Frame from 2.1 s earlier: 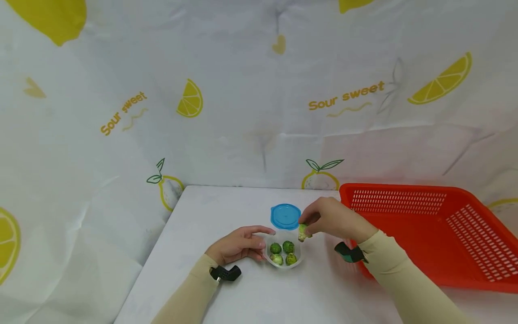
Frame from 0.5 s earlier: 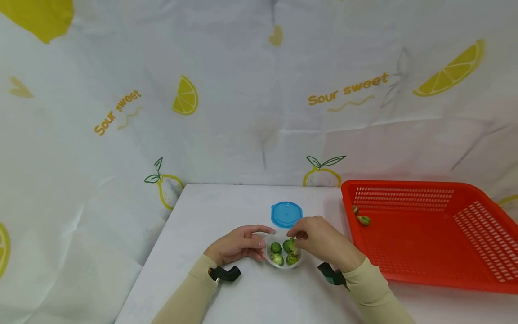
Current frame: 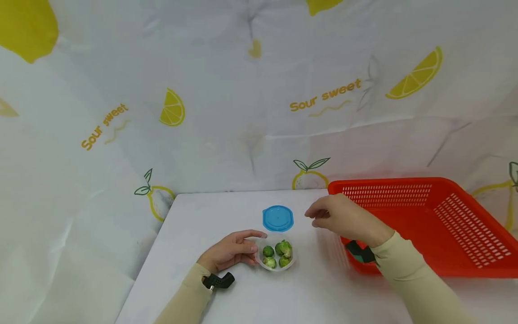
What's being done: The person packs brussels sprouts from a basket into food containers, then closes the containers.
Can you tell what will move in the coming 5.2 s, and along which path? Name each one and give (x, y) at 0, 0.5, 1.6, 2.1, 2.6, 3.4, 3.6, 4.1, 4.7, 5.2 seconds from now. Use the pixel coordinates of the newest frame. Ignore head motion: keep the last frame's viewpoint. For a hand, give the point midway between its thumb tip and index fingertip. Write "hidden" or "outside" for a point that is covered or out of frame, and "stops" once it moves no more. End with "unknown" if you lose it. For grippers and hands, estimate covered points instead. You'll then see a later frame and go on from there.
pale green brussels sprout: (350, 218) (350, 218) (351, 219) (350, 217) (354, 215) (344, 210) (330, 213) (287, 235) (276, 257) (275, 257)
right hand: (315, 223) (355, 209) (359, 218) (358, 219) (362, 218) (350, 214) (336, 217) (293, 239) (281, 260) (281, 260)

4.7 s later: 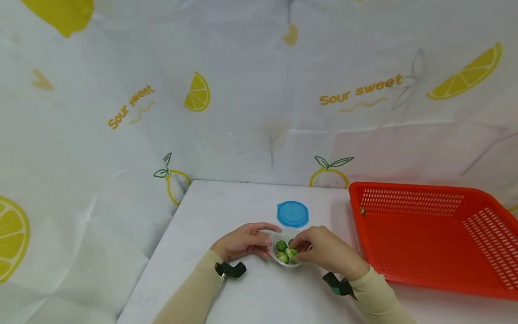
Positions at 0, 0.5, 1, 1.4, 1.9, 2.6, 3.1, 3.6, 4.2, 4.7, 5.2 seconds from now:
small brussels sprout: (363, 211) (363, 211) (363, 211) (363, 211) (363, 211) (363, 211) (364, 211) (363, 212) hidden hidden (378, 212)
right hand: (298, 258) (298, 258) (298, 257) (317, 243) (365, 211) (372, 207) (373, 213) (371, 215) (367, 213) (370, 214) (384, 214)

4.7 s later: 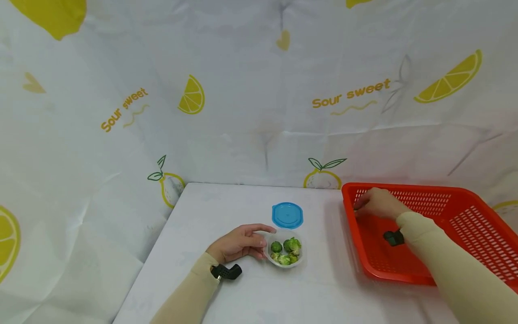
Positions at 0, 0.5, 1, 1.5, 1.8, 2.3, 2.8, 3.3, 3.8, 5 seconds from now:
small brussels sprout: hidden (370, 212) (353, 207) (296, 218) (286, 230) (284, 243) (285, 245) stops
left hand: (276, 238) (276, 238) (275, 238) (276, 237) (276, 236) (275, 236) (275, 237) (275, 237) (272, 226) (276, 210)
right hand: (362, 214) (375, 214) (358, 208) (304, 220) (292, 233) (289, 245) (290, 247) (291, 231) (303, 209) (306, 211)

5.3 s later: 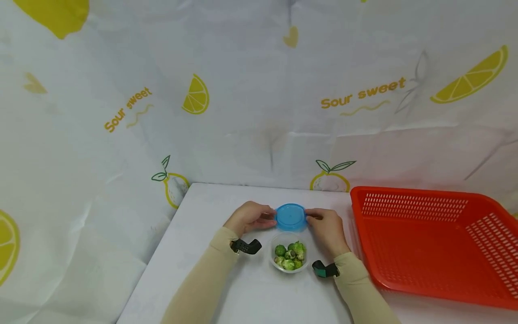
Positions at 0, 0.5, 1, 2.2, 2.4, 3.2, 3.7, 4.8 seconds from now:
blue plastic lid: (291, 216) (288, 208) (287, 221) (290, 249) stops
left hand: (281, 213) (277, 206) (274, 217) (277, 246) (277, 247) (277, 244) stops
right hand: (313, 215) (315, 205) (314, 222) (315, 248) (314, 249) (313, 244) stops

